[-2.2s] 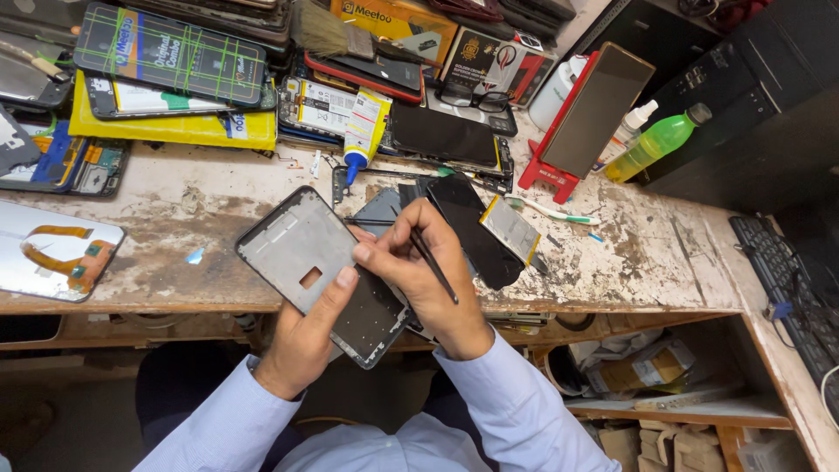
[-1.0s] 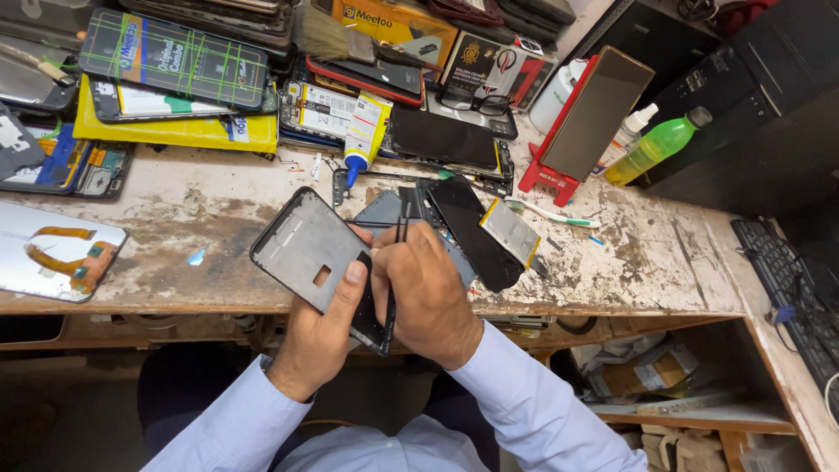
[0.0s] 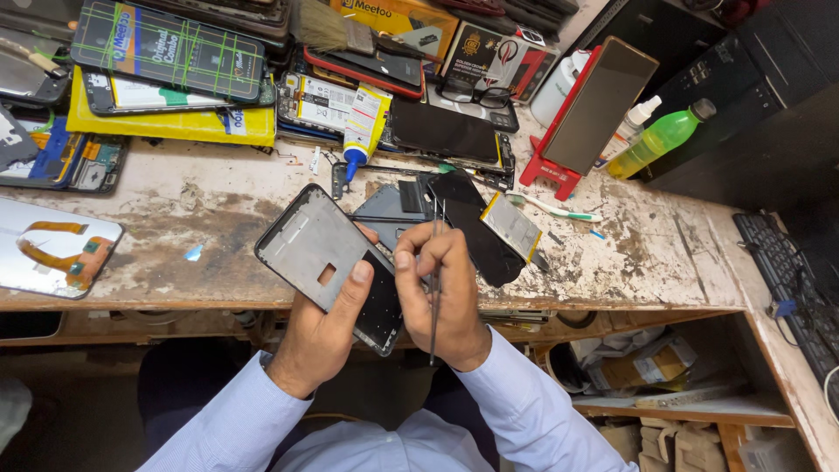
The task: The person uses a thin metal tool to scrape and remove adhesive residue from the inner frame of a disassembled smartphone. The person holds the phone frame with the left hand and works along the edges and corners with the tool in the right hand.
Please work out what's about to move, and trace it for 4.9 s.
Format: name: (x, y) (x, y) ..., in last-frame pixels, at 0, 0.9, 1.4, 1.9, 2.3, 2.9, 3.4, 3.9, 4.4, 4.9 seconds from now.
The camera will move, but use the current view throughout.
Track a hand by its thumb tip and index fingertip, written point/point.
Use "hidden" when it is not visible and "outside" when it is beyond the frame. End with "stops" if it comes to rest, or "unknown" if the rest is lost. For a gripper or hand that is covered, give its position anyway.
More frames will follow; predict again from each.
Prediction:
gray and black smartphone frame: (332, 267) (328, 267) (318, 264) (309, 257) (305, 258) (295, 260) (290, 263) (292, 264) (294, 269) (296, 271)
black metal tweezers: (435, 282) (482, 308) (535, 325) (570, 312) (436, 268) (414, 298) (419, 315) (441, 296) (436, 284) (431, 274)
left hand: (362, 267)/(370, 239) (349, 261)/(366, 239) (333, 253)/(359, 236) (320, 242)/(352, 232) (306, 237)/(340, 229) (286, 243)/(333, 232) (280, 248)/(324, 230) (284, 247)/(328, 232) (293, 257)/(337, 241) (303, 261)/(340, 241)
right hand: (401, 256)/(423, 263) (439, 283)/(466, 292) (487, 293)/(519, 301) (527, 265)/(558, 274) (391, 247)/(415, 245) (377, 272)/(399, 273) (383, 281)/(403, 286) (401, 276)/(418, 272) (388, 273)/(407, 266) (369, 262)/(405, 256)

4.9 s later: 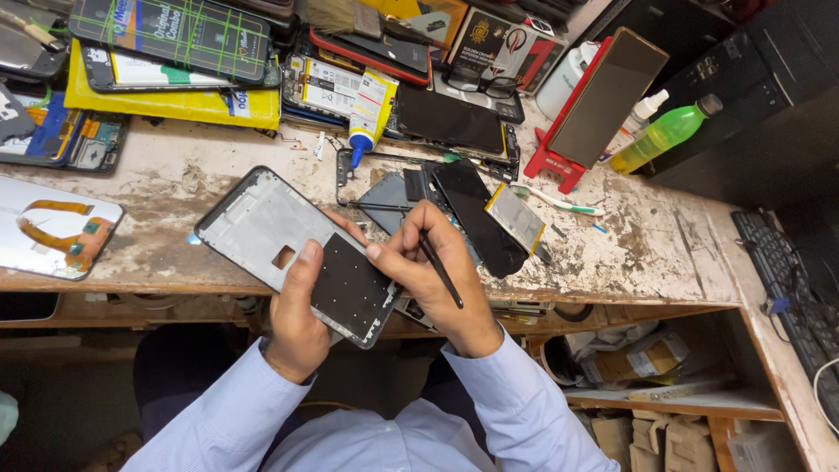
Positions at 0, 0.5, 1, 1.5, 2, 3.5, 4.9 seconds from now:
gray and black smartphone frame: (299, 256) (303, 254) (328, 262) (340, 263) (337, 259) (355, 269) (358, 267)
black metal tweezers: (437, 262) (443, 260) (441, 267) (434, 253) (436, 253) (439, 207) (437, 216)
left hand: (307, 245)/(344, 226) (310, 248)/(347, 227) (325, 254)/(360, 220) (339, 252)/(374, 229) (299, 249)/(373, 221) (308, 234)/(382, 260) (319, 232)/(390, 251)
right hand: (374, 249)/(410, 244) (391, 260)/(415, 247) (390, 247)/(414, 240) (373, 220)/(407, 227) (382, 215)/(410, 222) (398, 172)/(426, 185) (411, 174)/(431, 189)

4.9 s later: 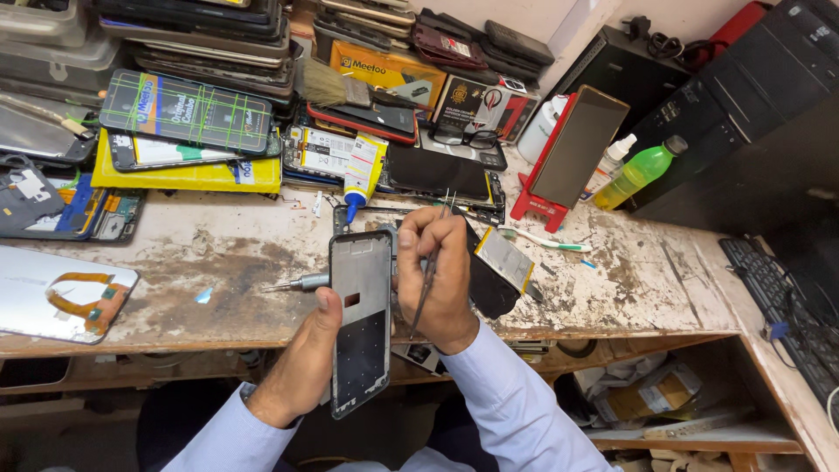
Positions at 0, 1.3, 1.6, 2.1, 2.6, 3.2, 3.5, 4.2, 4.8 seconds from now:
black metal tweezers: (430, 269) (416, 269) (401, 273) (433, 265) (444, 270) (451, 254) (453, 257) (443, 270) (451, 273)
left hand: (323, 290)/(390, 302) (346, 306)/(370, 330) (340, 307)/(383, 315) (335, 301)/(392, 308) (305, 272)/(391, 287) (307, 260)/(394, 302) (311, 255)/(392, 305) (323, 258)/(399, 301) (315, 256)/(393, 296)
right hand: (404, 233)/(422, 245) (402, 248)/(408, 243) (394, 263)/(395, 253) (404, 238)/(419, 246) (410, 237)/(429, 245) (398, 236)/(426, 235) (394, 237)/(428, 236) (384, 240)/(421, 244) (401, 234)/(426, 242)

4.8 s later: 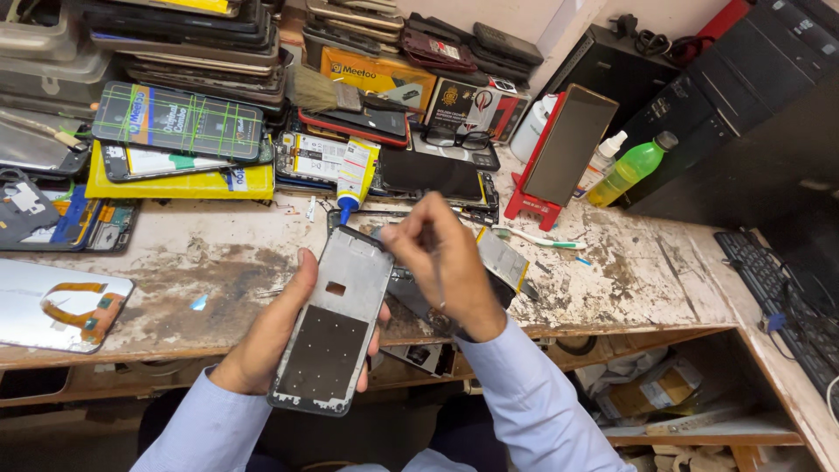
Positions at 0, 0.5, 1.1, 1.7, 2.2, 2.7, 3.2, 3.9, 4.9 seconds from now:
gray and black smartphone frame: (334, 319) (334, 315) (336, 319) (340, 322) (326, 316) (368, 367) (354, 376) (295, 296) (299, 287)
black metal tweezers: (437, 266) (449, 271) (429, 253) (437, 255) (484, 272) (529, 325) (487, 320) (469, 360) (441, 321)
left hand: (301, 252)/(380, 290) (301, 250)/(377, 285) (312, 254)/(381, 301) (319, 258)/(381, 304) (295, 247)/(375, 285) (319, 314)/(419, 348) (308, 291)/(404, 327) (343, 304)/(350, 258) (348, 304)/(359, 264)
right hand: (385, 229)/(411, 236) (416, 244)/(414, 238) (379, 242)/(385, 233) (365, 232)/(396, 230) (433, 239)/(447, 236) (488, 276)/(497, 275) (420, 302)/(440, 294) (433, 302)/(424, 298) (402, 301)/(406, 293)

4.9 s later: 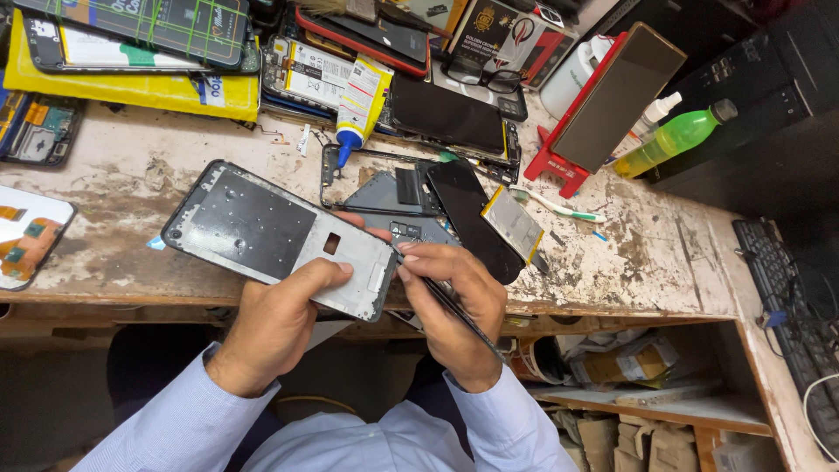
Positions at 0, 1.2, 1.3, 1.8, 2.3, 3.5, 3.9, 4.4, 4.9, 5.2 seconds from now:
gray and black smartphone frame: (281, 241) (288, 245) (291, 245) (288, 252) (292, 248) (310, 244) (314, 244) (324, 243) (323, 254) (331, 255)
black metal tweezers: (450, 303) (459, 305) (458, 298) (460, 314) (463, 311) (466, 293) (462, 296) (449, 270) (455, 282) (439, 273)
left hand: (340, 268)/(358, 221) (344, 278)/(363, 232) (347, 281)/(366, 233) (346, 282)/(365, 236) (349, 282)/(370, 237) (356, 292)/(388, 243) (360, 297)/(381, 261) (357, 293)/(369, 269) (356, 301)/(364, 276) (359, 306)/(369, 288)
right hand: (405, 272)/(412, 265) (406, 279)/(413, 272) (401, 273)/(411, 267) (407, 279)/(430, 281) (413, 275)/(433, 280) (405, 264)/(428, 259) (399, 257)/(424, 256) (395, 240)/(437, 239) (399, 262)/(429, 257) (377, 222)/(411, 233)

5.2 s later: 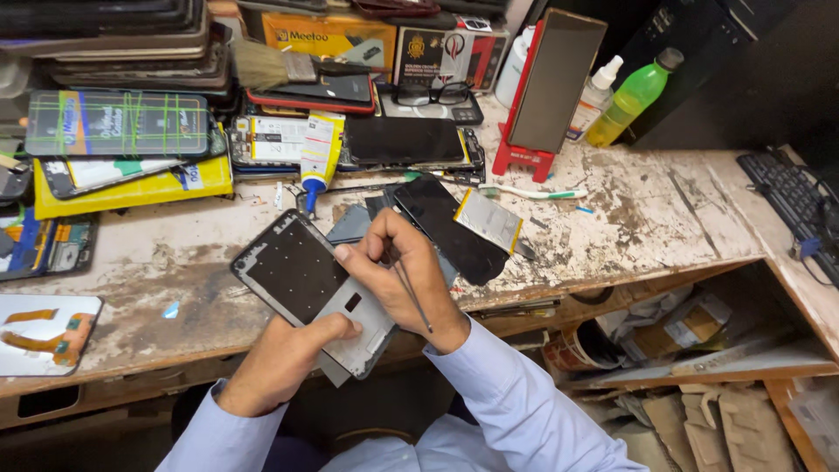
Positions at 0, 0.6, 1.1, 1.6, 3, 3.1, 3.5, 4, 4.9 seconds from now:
gray and black smartphone frame: (315, 291) (312, 291) (312, 287) (311, 290) (305, 311) stops
black metal tweezers: (408, 283) (421, 283) (390, 308) (377, 316) (405, 338) (398, 336) (393, 339) (383, 323) (332, 347)
left hand: (347, 329)/(356, 313) (343, 325)/(355, 296) (346, 324)/(356, 312) (347, 322)/(356, 310) (215, 263)/(354, 276) (218, 263)/(354, 273) (224, 260)/(351, 275) (226, 257)/(346, 275) (225, 264)/(321, 244)
right hand: (343, 252)/(374, 254) (366, 272)/(389, 266) (363, 268)/(380, 278) (350, 273)/(365, 280) (353, 309)/(382, 297) (343, 314)/(373, 298) (341, 311)/(367, 299) (331, 300)/(355, 281) (272, 335)/(299, 316)

